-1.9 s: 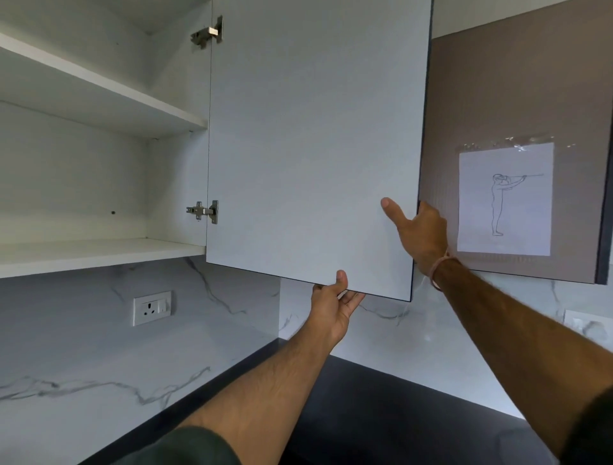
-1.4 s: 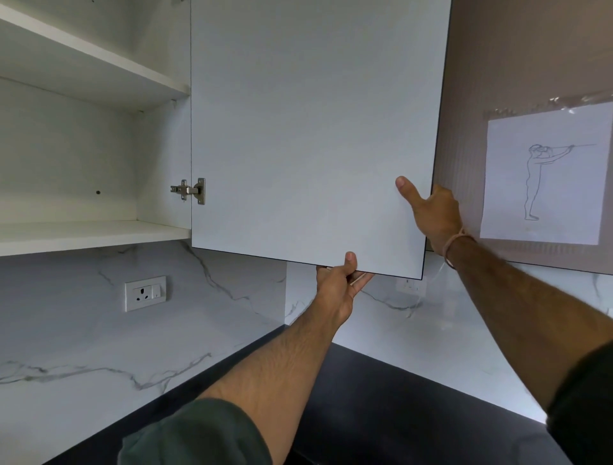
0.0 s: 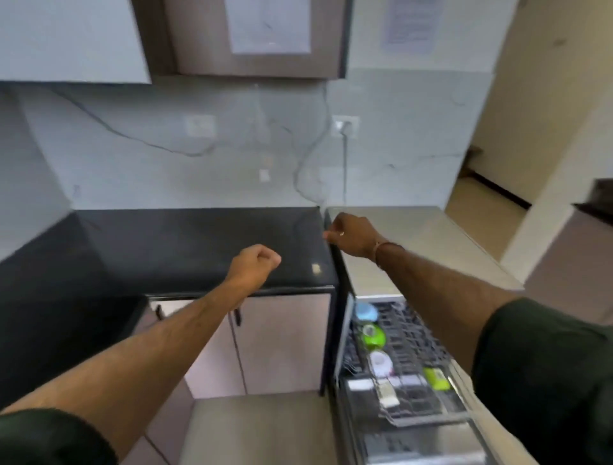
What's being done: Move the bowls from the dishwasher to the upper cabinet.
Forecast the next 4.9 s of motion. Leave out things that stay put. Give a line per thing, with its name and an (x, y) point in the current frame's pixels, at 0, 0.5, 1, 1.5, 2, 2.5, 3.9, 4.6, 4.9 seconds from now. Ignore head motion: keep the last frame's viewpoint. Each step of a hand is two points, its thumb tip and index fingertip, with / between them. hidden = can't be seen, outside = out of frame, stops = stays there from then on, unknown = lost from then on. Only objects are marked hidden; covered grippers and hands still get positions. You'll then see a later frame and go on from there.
white floral bowl: (380, 363) (380, 363) (380, 363) (387, 368) (394, 356) (385, 345) hidden outside outside
round green bowl: (373, 337) (373, 337) (373, 337) (366, 337) (375, 329) (390, 321) outside outside outside
left hand: (278, 259)/(277, 262) (398, 356)/(394, 357) (402, 373)/(390, 353) (385, 378)/(376, 355) (404, 372)/(387, 343) (403, 364)/(376, 333) unknown
right hand: (324, 234)/(333, 234) (460, 348)/(460, 346) (422, 354)/(421, 348) (372, 348)/(365, 325) (381, 343)/(373, 315) (391, 343)/(389, 306) outside outside outside

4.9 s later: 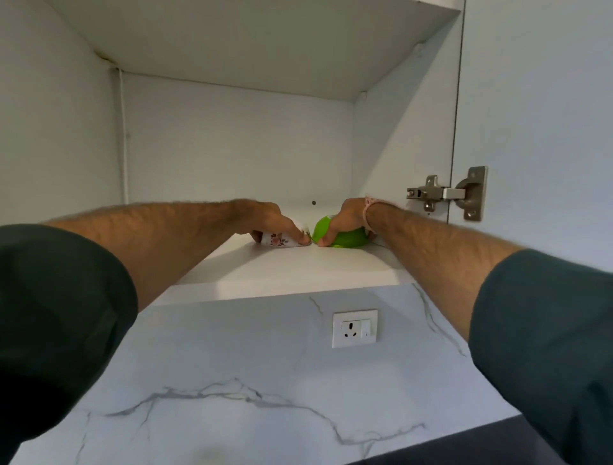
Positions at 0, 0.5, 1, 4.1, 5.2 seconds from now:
left hand: (309, 241)/(282, 238) (312, 243)/(276, 212) (370, 313)/(331, 265) unknown
right hand: (322, 242)/(342, 221) (317, 246)/(348, 218) (379, 310)/(404, 276) unknown

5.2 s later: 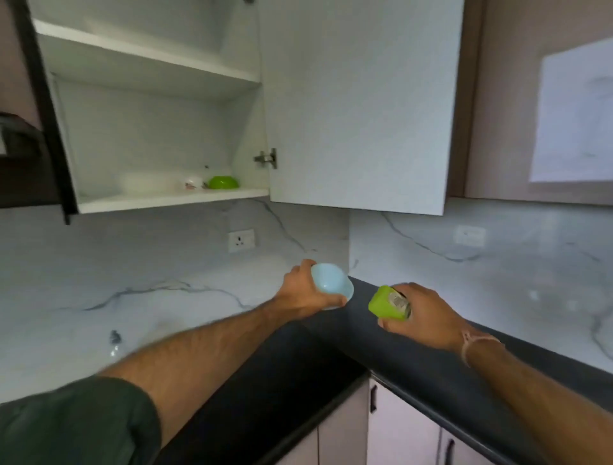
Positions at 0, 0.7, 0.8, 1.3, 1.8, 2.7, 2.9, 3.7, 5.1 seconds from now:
light blue bowl: (331, 283) (189, 174) (178, 173) (158, 186) stops
small square lime-green bowl: (389, 304) (251, 180) (242, 177) (231, 185) stops
left hand: (344, 301)/(317, 266) (207, 176)/(175, 167) (195, 175)/(166, 166) (169, 192)/(157, 187) (166, 192)/(156, 174) (268, 227)/(256, 209) (303, 257)/(291, 240) outside outside
right hand: (381, 326)/(386, 301) (248, 189)/(252, 175) (238, 185)/(244, 172) (231, 188)/(231, 183) (235, 188)/(226, 179) (287, 222)/(288, 211) (323, 255)/(323, 241) outside outside

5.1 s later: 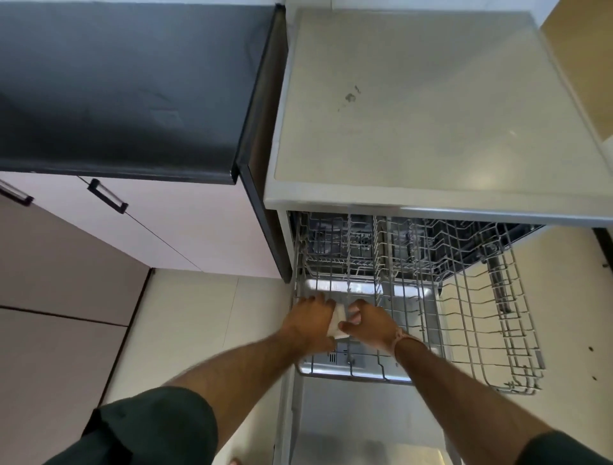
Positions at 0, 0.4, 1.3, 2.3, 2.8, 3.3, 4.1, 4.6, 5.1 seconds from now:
small square cream bowl: (338, 321) (266, 307) hidden hidden hidden hidden hidden hidden hidden
left hand: (333, 343)/(332, 308) (278, 329)/(270, 290) unknown
right hand: (339, 325)/(347, 311) (278, 314)/(287, 293) unknown

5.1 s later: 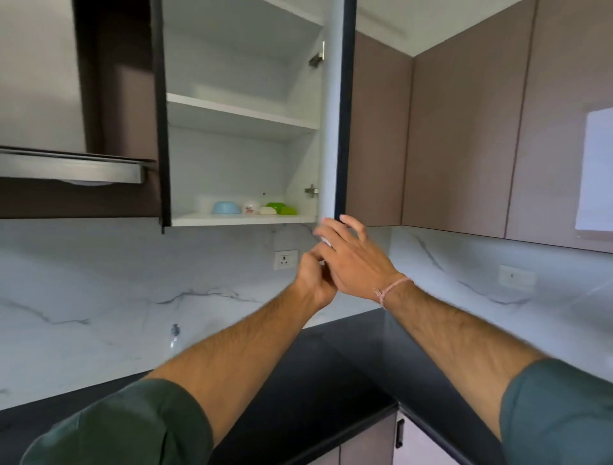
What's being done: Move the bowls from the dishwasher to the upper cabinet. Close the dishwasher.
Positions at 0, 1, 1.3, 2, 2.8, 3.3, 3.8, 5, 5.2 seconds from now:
cabinet door, brown outside and white inside: (337, 101) (258, 133) (262, 139) (265, 149) (244, 175) (244, 175) hidden hidden hidden
left hand: (332, 252)/(347, 242) (183, 228)/(177, 224) (191, 231)/(164, 215) (199, 241)/(173, 219) (289, 334)/(281, 299) outside/(428, 435) outside unknown
right hand: (334, 257)/(325, 251) (211, 244)/(198, 210) (198, 240)/(191, 212) (201, 245)/(196, 222) (300, 335)/(298, 307) outside/(474, 451) outside unknown

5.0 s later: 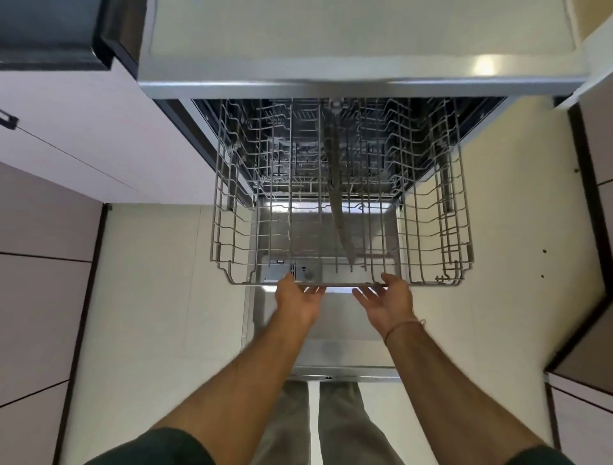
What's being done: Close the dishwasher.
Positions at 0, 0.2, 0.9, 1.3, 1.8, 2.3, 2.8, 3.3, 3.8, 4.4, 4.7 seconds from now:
grey wire dishwasher rack: (340, 190) (339, 188) (336, 168) (337, 136) (335, 123) (335, 114) (333, 117) (335, 145) hidden hidden hidden
left hand: (296, 272)/(306, 269) (294, 271)/(305, 275) (294, 238)/(306, 235) (297, 183)/(312, 190) (298, 158)/(306, 163) (303, 135)/(317, 142) (299, 149)/(311, 157) (304, 250)/(309, 257) (309, 328)/(310, 338) (316, 372)/(323, 384) (311, 371)/(320, 377)
right hand: (375, 276)/(372, 276) (374, 277)/(367, 273) (368, 249)/(362, 240) (369, 191)/(365, 185) (359, 166)/(351, 165) (361, 145)/(353, 146) (353, 157)/(351, 163) (347, 260)/(349, 262) (343, 331)/(343, 333) (347, 374)/(343, 375) (345, 376)/(341, 376)

